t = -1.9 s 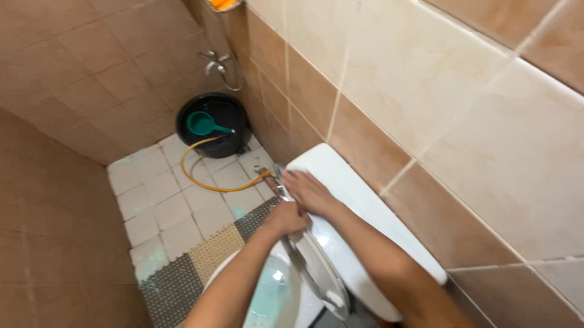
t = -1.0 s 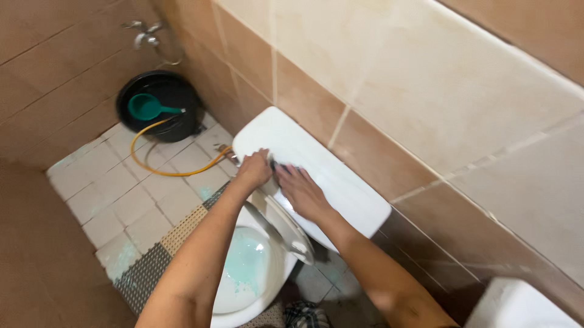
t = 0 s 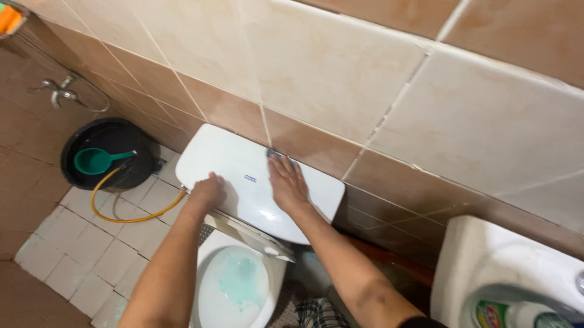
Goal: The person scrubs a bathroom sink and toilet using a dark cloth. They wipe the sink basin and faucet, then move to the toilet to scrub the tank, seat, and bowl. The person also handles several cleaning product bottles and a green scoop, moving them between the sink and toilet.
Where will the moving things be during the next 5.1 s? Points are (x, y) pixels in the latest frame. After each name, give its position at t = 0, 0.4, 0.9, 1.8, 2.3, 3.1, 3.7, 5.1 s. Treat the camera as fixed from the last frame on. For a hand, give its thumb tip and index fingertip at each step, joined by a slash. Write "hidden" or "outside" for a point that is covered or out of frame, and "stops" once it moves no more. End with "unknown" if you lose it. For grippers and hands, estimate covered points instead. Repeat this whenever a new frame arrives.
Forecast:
dark scrubbing cloth: (274, 156) (284, 163) (298, 162) (192, 182) (203, 187) (249, 197) (237, 165) (287, 214)
white toilet lid: (246, 230) (250, 231) (258, 233) (253, 225) (232, 272) (241, 275) stops
white toilet seat ring: (243, 237) (243, 237) (243, 237) (242, 244) (252, 319) hidden hidden hidden
left hand: (217, 189)/(217, 180) (221, 181)/(217, 181) (227, 189)/(226, 181) (236, 207)/(198, 198) (198, 298)/(182, 297) (184, 280)/(174, 274) (196, 253)/(183, 241) (247, 186)/(235, 160)
right hand: (276, 180)/(275, 165) (290, 183)/(285, 163) (307, 189)/(306, 169) (220, 192)/(203, 183) (227, 204)/(210, 189) (267, 215)/(276, 192) (257, 177)/(262, 155) (281, 223)/(289, 198)

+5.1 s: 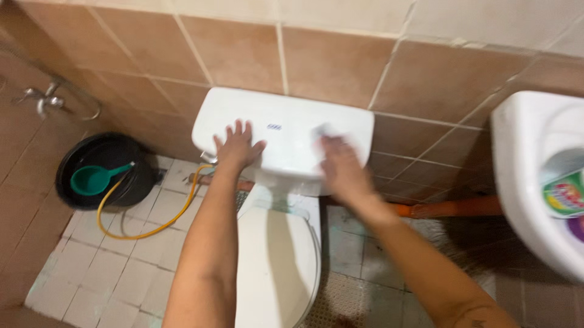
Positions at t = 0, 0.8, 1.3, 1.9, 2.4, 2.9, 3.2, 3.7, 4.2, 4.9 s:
dark scrubbing cloth: (323, 134) (294, 229) (295, 216) (256, 194) (256, 193) (246, 189) (264, 195) (260, 192) (293, 205) (266, 194)
left hand: (265, 142)/(247, 119) (263, 222)/(249, 207) (267, 224)/(251, 206) (264, 223)/(249, 205) (267, 221)/(252, 204) (265, 220)/(250, 203) (266, 221)/(252, 204) (264, 218)/(249, 201) (275, 219)/(257, 200) (287, 223)/(261, 200)
right hand: (312, 164)/(316, 136) (303, 220)/(300, 206) (305, 209)/(295, 206) (289, 197)/(284, 196) (267, 192)/(258, 189) (256, 186)/(251, 181) (275, 190)/(272, 185) (262, 191)/(258, 184) (305, 204)/(296, 199) (264, 191)/(257, 188)

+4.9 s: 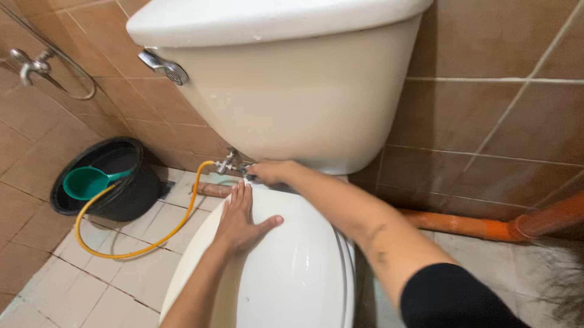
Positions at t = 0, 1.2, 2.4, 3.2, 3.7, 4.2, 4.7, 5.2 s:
dark scrubbing cloth: (250, 173) (273, 178) (262, 180) (332, 220) (328, 230) (326, 205) (320, 197) (284, 182)
left hand: (280, 221)/(244, 184) (274, 221)/(233, 185) (256, 208)/(225, 180) (257, 217)/(226, 186) (258, 219)/(227, 187) (258, 215)/(229, 184) (256, 210)/(223, 182) (265, 206)/(228, 180)
right hand: (255, 180)/(246, 177) (293, 194)/(280, 186) (281, 194)/(266, 191) (345, 253)/(336, 232) (338, 236)/(334, 215) (333, 197)/(320, 183) (314, 196)/(298, 191) (286, 188)/(273, 182)

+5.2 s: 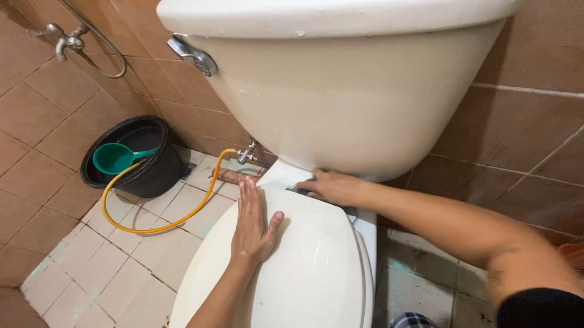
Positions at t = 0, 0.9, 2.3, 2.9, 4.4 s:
dark scrubbing cloth: (306, 189) (259, 168) (264, 233) outside (232, 256)
left hand: (283, 210)/(249, 179) (280, 209)/(244, 179) (143, 274)/(151, 256) (150, 282)/(170, 263) (127, 299)/(166, 270)
right hand: (306, 193)/(293, 184) (272, 172)/(272, 166) (256, 271)/(255, 234) (207, 326)/(198, 303) (231, 278)/(227, 243)

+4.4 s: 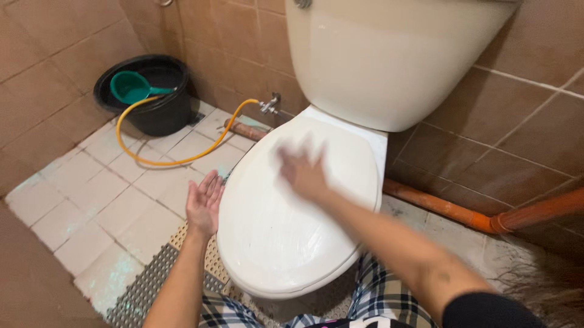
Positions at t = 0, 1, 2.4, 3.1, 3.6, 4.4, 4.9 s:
dark scrubbing cloth: (287, 159) (383, 162) (292, 37) (261, 144) (270, 263) (260, 229) (310, 240)
white toilet lid: (297, 205) (290, 92) (336, 61) stops
left hand: (188, 182)/(213, 173) (211, 44)/(226, 40) (285, 128)/(273, 118) (253, 129)/(252, 122) (250, 157)/(227, 148) (259, 155)/(231, 145) (262, 156)/(233, 145)
right hand: (284, 174)/(282, 149) (398, 147)/(380, 138) (317, 60)/(296, 39) (283, 165)/(275, 143) (271, 280)/(257, 273) (269, 236)/(269, 223) (306, 254)/(295, 238)

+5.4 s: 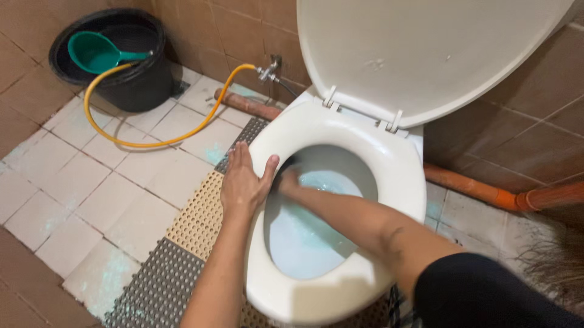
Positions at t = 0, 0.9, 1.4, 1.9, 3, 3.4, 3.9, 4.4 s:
dark scrubbing cloth: (287, 169) (300, 160) (329, 245) (360, 175) (298, 126) (222, 193) (216, 194) hidden
left hand: (276, 158)/(240, 144) (255, 157)/(250, 143) (265, 155)/(241, 139) (263, 158)/(238, 140) (217, 149)/(227, 147) (168, 168)/(197, 151) (153, 197)/(188, 179) (151, 176)/(185, 162)
right hand: (272, 194)/(276, 184) (274, 170)/(287, 156) (342, 250)/(339, 238) (333, 194)/(335, 188) (312, 138)/(298, 115) (241, 221)/(221, 201) (224, 215)/(213, 179) (222, 233)/(210, 197)

